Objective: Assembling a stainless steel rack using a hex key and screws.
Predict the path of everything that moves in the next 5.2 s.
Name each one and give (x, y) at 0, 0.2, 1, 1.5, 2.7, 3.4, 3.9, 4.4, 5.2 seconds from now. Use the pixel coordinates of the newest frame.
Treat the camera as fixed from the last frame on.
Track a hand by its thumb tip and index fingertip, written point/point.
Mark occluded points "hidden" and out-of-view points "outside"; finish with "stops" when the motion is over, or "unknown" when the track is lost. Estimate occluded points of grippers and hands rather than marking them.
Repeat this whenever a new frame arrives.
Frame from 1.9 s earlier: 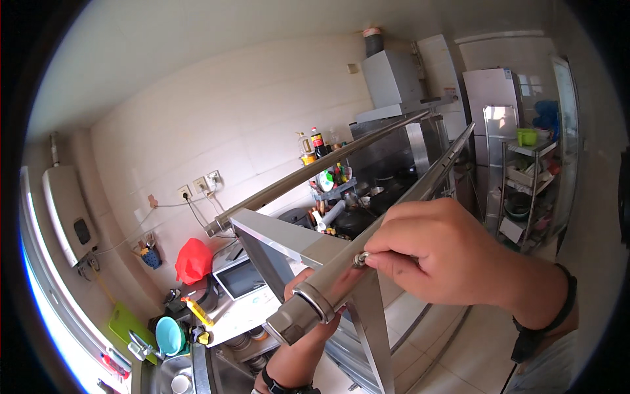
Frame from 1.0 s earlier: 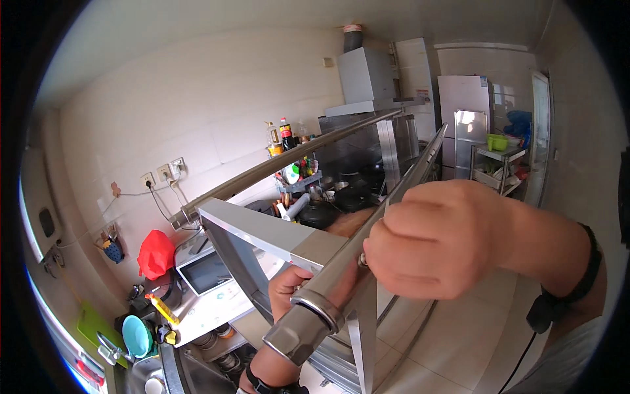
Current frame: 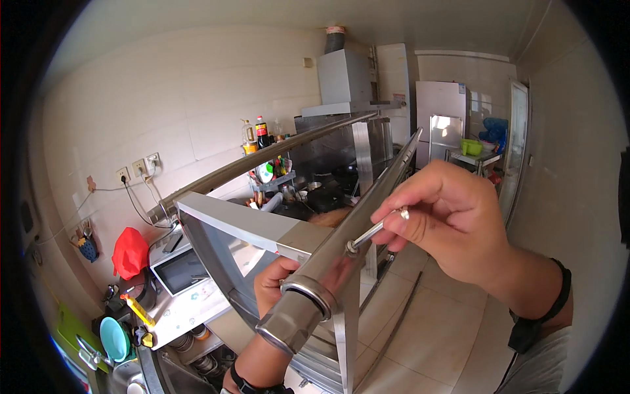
L-shaped hex key: (380, 227) (378, 231) (376, 236) (421, 274) (378, 234) (366, 249) (364, 248) (365, 195) (364, 243)
left hand: (302, 272)/(309, 258) (304, 272)/(311, 260) (310, 267)/(311, 259) (307, 276)/(294, 264) (282, 352)/(218, 307) (325, 319)/(267, 265) (327, 307)/(277, 263) (325, 310)/(280, 268) (328, 310)/(276, 272)
right hand: (400, 215)/(394, 204) (401, 233)/(388, 222) (394, 208)/(377, 227) (428, 271)/(427, 262) (389, 252)/(388, 265) (369, 267)/(359, 247) (376, 261)/(368, 244) (377, 234)/(372, 227) (373, 257)/(372, 260)

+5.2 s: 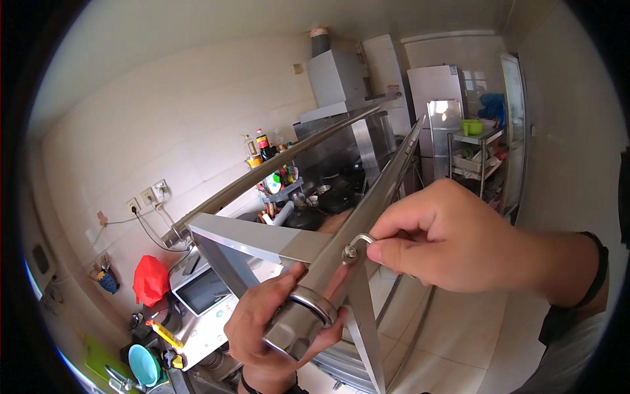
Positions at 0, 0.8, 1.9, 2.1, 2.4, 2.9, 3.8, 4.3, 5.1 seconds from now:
L-shaped hex key: (366, 238) (387, 282) (356, 245) (376, 227) (374, 238) (385, 262) (368, 244) (381, 291) (386, 288)
stainless steel rack frame with two poles and shelf: (313, 246) (307, 247) (314, 246) (313, 245) (323, 240) (320, 238) (326, 246) (316, 249) (319, 247)
left hand: (342, 307)/(286, 277) (348, 313)/(292, 279) (344, 306)/(290, 276) (309, 312)/(276, 292) (351, 287)/(329, 268) (339, 278)/(332, 269) (340, 292)/(341, 262) (350, 277)/(342, 269) (339, 287)/(327, 270)
right hand: (376, 251)/(377, 254) (366, 263)/(377, 281) (379, 232)/(372, 223) (387, 245)/(389, 244) (375, 253)/(389, 259) (371, 258)/(396, 286) (376, 261)/(402, 271) (357, 264)/(384, 288) (362, 267)/(387, 296)

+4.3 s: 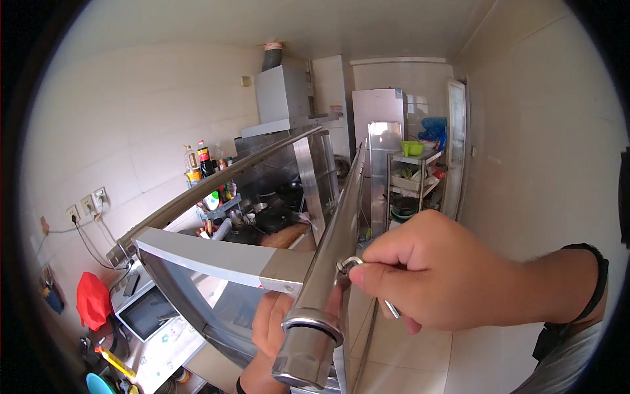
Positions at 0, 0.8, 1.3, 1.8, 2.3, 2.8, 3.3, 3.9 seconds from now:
L-shaped hex key: (384, 298) (385, 295) (365, 257) (332, 201) (350, 256) (355, 254) (383, 291) (354, 232)
left hand: (328, 293)/(322, 285) (313, 304)/(300, 288) (315, 306)/(301, 279) (315, 299)/(307, 270) (291, 301)/(302, 274) (329, 290)/(307, 282) (316, 312)/(314, 277) (313, 307)/(301, 284)
right hand: (358, 275)/(383, 296) (360, 277)/(384, 303) (377, 274)/(389, 268) (366, 247)/(359, 237) (370, 262)/(381, 271) (368, 263)/(373, 267) (356, 262)/(369, 287) (383, 255)/(369, 244)

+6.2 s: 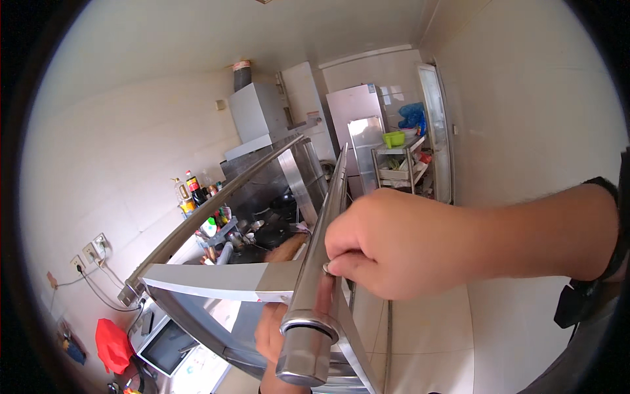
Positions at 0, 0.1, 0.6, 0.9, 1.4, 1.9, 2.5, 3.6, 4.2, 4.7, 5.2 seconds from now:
L-shaped hex key: hidden (342, 254) (378, 196) (395, 166) hidden hidden hidden hidden hidden hidden hidden
stainless steel rack frame with two poles and shelf: (281, 278) (290, 270) (287, 273) (298, 269) (362, 239) (324, 232) (305, 258) (309, 255) (300, 308) (265, 283) (293, 271)
silver hex socket screw: (327, 268) (336, 261) (334, 264) (323, 259) (323, 259) (266, 330) (257, 310) (242, 292) (215, 318) (193, 338) (229, 332)
left hand: (317, 307)/(300, 277) (320, 305)/(296, 275) (333, 299)/(305, 288) (297, 314)/(260, 299) (364, 367)/(254, 346) outside (279, 372)/(221, 376) (303, 371)/(254, 372) (350, 342)/(322, 363) (336, 356)/(322, 378) (265, 388)/(247, 376)
right hand: (352, 260)/(365, 263) (355, 259)/(359, 253) (362, 258)/(358, 247) (403, 167)/(400, 161) (369, 218)/(363, 225) (332, 164)/(333, 177) (356, 160)/(338, 154) (363, 152)/(342, 146) unknown

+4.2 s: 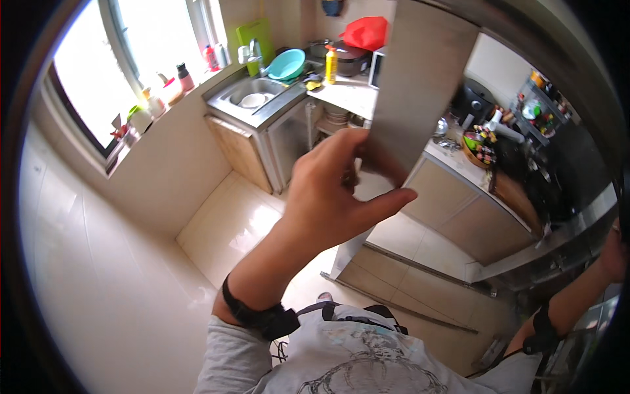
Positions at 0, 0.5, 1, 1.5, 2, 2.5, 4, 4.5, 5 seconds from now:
stainless steel rack frame with two poles and shelf: (453, 108) (479, 84) (503, 98) (516, 105) (561, 128) (581, 179) (603, 296) (602, 304) hidden
silver hex socket screw: (399, 7) (370, 2) (384, 10) (422, 45) outside hidden hidden hidden hidden
left hand: (403, 194)/(371, 139) (386, 181)/(354, 153) (323, 48)/(338, 38) (354, 33)/(353, 4) (256, 62)/(280, 35) (370, 164)/(353, 111) (409, 277)/(396, 205) (398, 306)/(386, 236) unknown

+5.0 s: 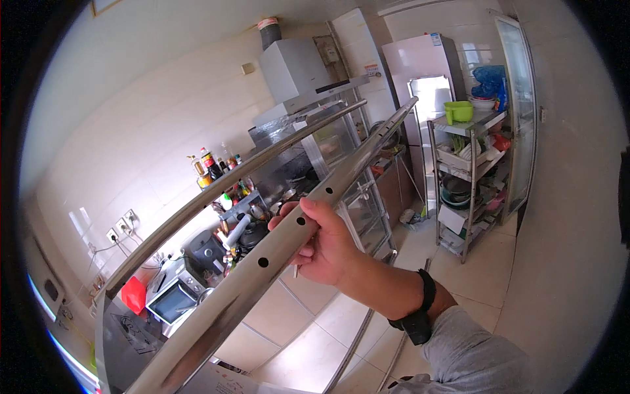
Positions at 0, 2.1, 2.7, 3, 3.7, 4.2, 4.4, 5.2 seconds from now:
L-shaped hex key: (296, 270) (197, 307) (200, 291) (202, 284) (231, 257) hidden hidden hidden
stainless steel rack frame with two poles and shelf: (226, 291) (163, 327) (153, 322) (160, 317) (182, 293) (172, 359) (162, 363) (163, 371)
silver hex socket screw: hidden hidden hidden hidden hidden outside outside (163, 391)
right hand: (305, 199)/(288, 210) (187, 244)/(181, 257) (180, 238)/(175, 251) (195, 221)/(186, 235) (239, 186)/(216, 208) (263, 190)/(233, 205) (257, 229)/(236, 243) outside

